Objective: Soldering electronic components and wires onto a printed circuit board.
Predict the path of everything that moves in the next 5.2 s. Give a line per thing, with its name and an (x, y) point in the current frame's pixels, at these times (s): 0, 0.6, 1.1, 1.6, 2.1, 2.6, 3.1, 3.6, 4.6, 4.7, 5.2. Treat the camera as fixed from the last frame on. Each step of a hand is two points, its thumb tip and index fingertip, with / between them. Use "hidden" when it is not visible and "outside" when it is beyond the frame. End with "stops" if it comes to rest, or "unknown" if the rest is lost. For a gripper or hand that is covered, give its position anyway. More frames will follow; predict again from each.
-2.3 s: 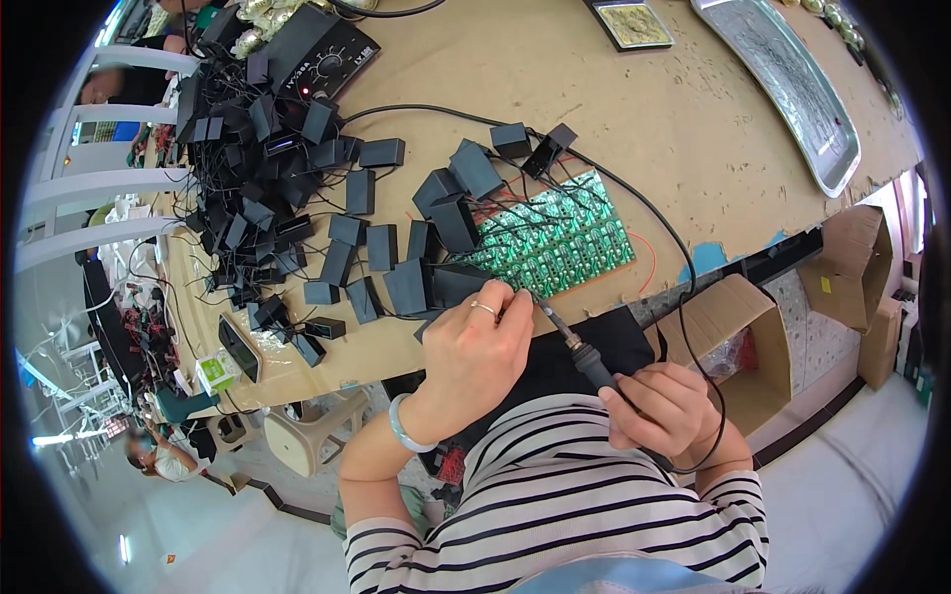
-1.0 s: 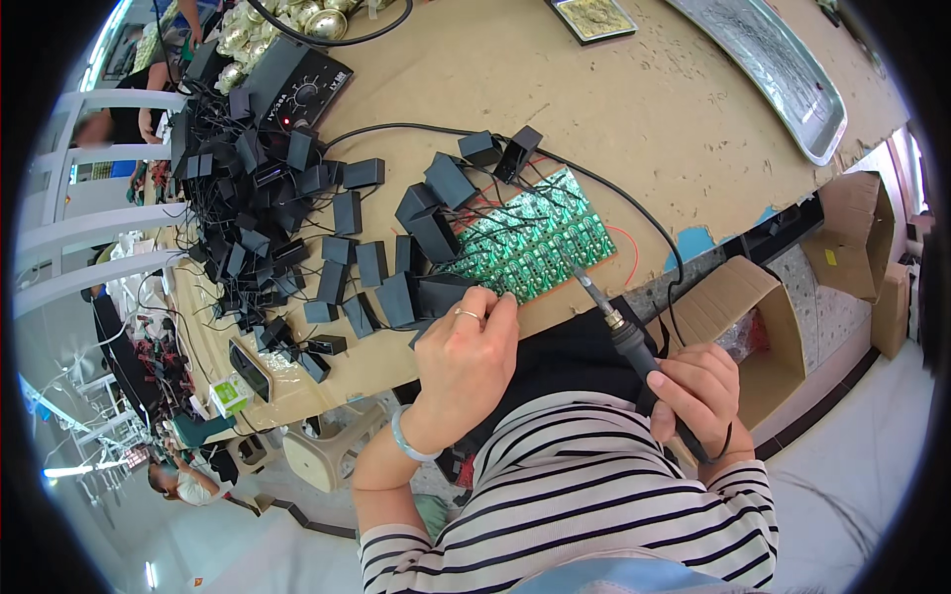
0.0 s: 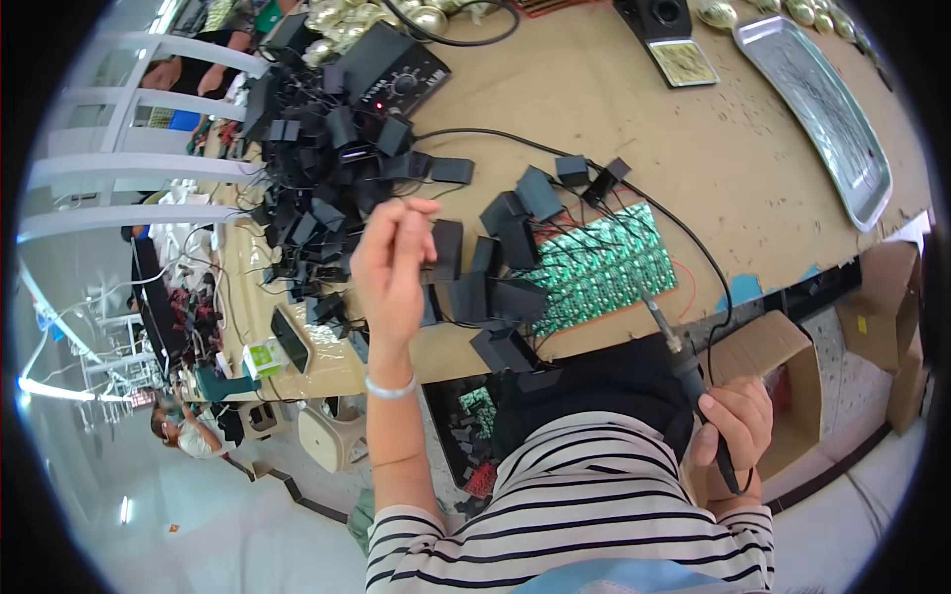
soldering iron: (689, 374) (654, 363) (648, 364) (641, 367) (679, 367) (686, 367) (661, 391) (649, 385) (678, 380) (679, 380) (664, 384)
black plastic box with wires: (443, 249) hidden hidden hidden hidden hidden hidden hidden (496, 292) stops
left hand: (429, 216)/(442, 211) (561, 298)/(567, 287) (554, 301)/(568, 284) (557, 303)/(569, 286) (556, 303)/(568, 286) (550, 244)/(552, 236) (562, 319)/(581, 305) (566, 320)/(581, 303) stops
right hand: (695, 420)/(705, 394) (673, 395)/(666, 377) (670, 395)/(660, 376) (655, 407)/(651, 388) (692, 408)/(689, 384) (699, 408)/(698, 388) (679, 425)/(674, 404) (669, 418)/(661, 400) (692, 427)/(688, 402) (693, 426)/(689, 402) (675, 424)/(677, 401)

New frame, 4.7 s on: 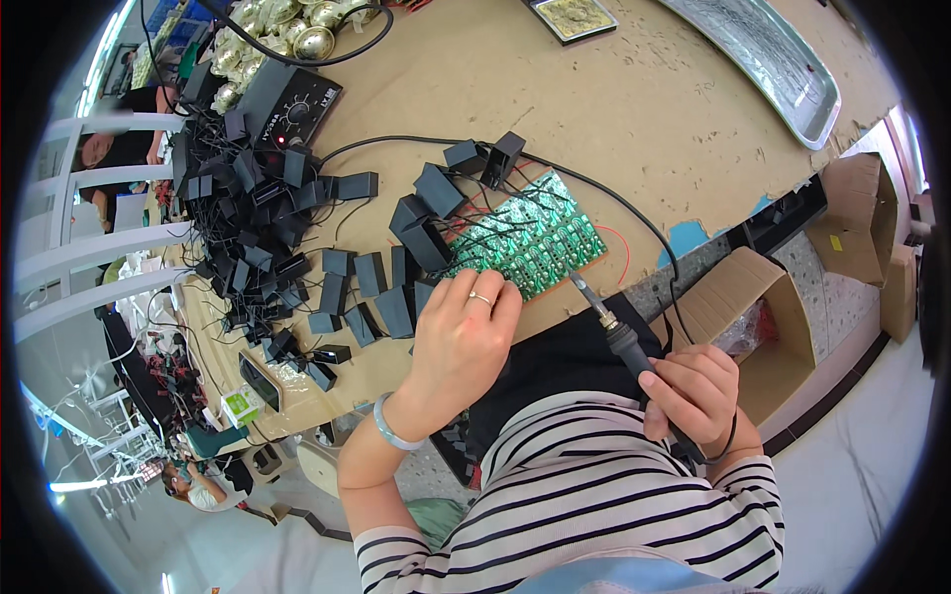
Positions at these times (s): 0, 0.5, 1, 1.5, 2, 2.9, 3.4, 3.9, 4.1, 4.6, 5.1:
soldering iron: (629, 350) (613, 358) (785, 153) (770, 86) (767, 64) (762, 61) (766, 62) (788, 70) (786, 78) (626, 356) (606, 359)
right hand: (654, 396)/(644, 372) (635, 397)/(630, 373) (802, 180)/(797, 159) (775, 87)/(773, 76) (769, 59)/(767, 53) (766, 58)/(764, 51) (771, 61)/(768, 54) (800, 74)/(792, 63) (801, 83)/(790, 71) (661, 381)/(648, 368) (639, 382)/(624, 369)

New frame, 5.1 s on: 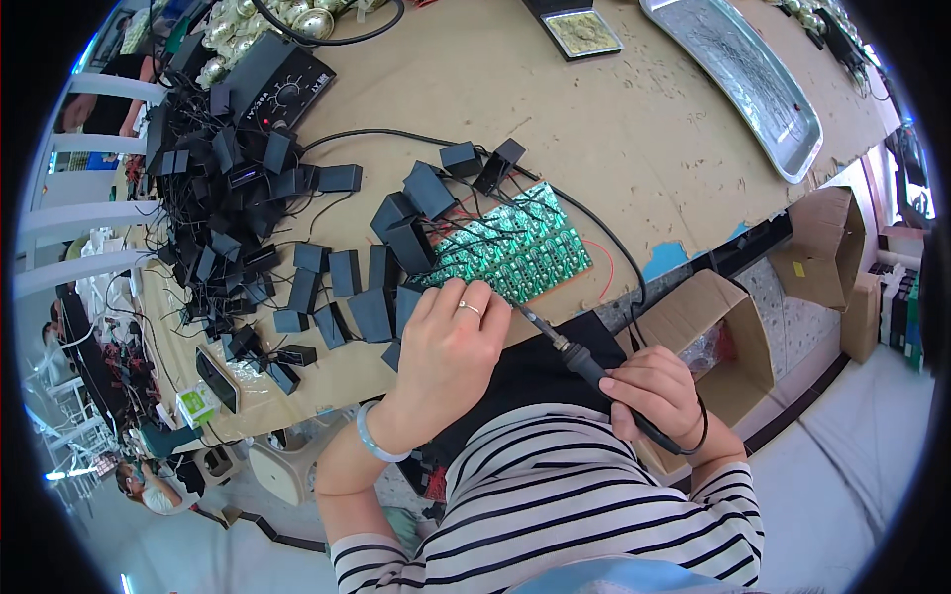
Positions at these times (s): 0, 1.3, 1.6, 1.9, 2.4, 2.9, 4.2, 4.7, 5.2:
soldering iron: (587, 368) (791, 161) (789, 159) (786, 162) (598, 358) (596, 356) (654, 357) (676, 352) (659, 344)
left hand: (490, 322)/(497, 301) (474, 313)/(480, 300) (477, 315)/(481, 303) (477, 323)/(480, 309) (490, 316)/(495, 300) (492, 318)/(497, 301) (485, 316)/(490, 299) (396, 279)/(400, 262) (312, 314)/(329, 291)
right hand: (618, 391)/(606, 379) (796, 170)/(798, 160) (791, 162)/(794, 151) (799, 192)/(797, 177) (632, 385)/(623, 367) (628, 379)/(619, 363) (688, 385)/(680, 370) (707, 391)/(698, 364) (696, 388)/(687, 355)

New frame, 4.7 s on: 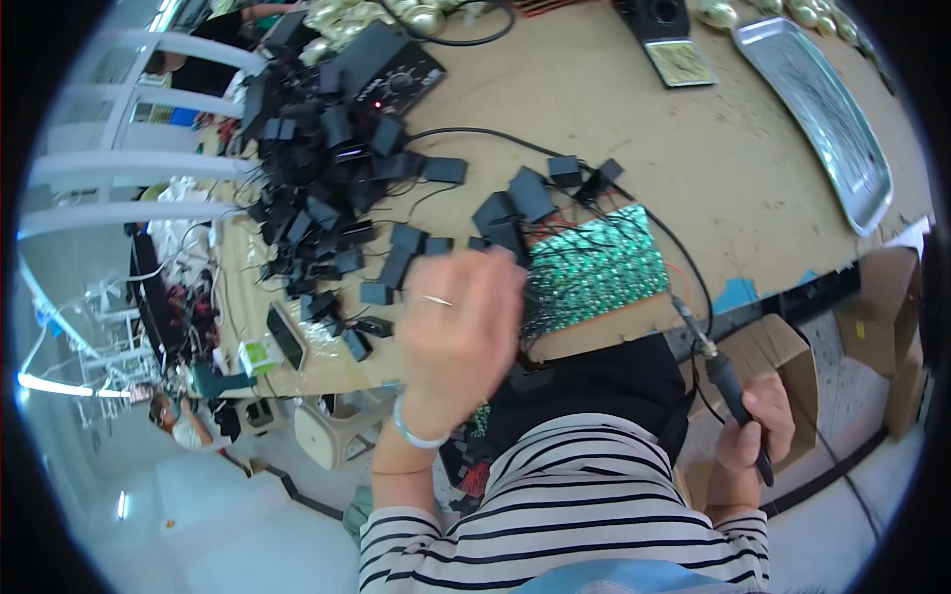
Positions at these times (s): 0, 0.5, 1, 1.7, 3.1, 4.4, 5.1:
soldering iron: (727, 382) (713, 372) (695, 363) (658, 349) (657, 360) (696, 371) (662, 380)
black plastic box with wires: (395, 267) hidden hidden hidden hidden hidden (500, 267)
black plastic box with wires: (407, 238) (407, 238) (423, 298) (430, 300) stops
left hand: (488, 274)/(494, 258) (396, 295)/(417, 276) (409, 232)/(424, 222) (552, 300)/(577, 278) (561, 297)/(572, 280) (537, 239)/(540, 222) (575, 313)/(580, 305)
right hand: (748, 424)/(745, 397) (739, 419)/(736, 386) (720, 390)/(716, 370) (683, 380)/(679, 363) (678, 392)/(674, 373) (714, 407)/(715, 388) (685, 409)/(680, 390)

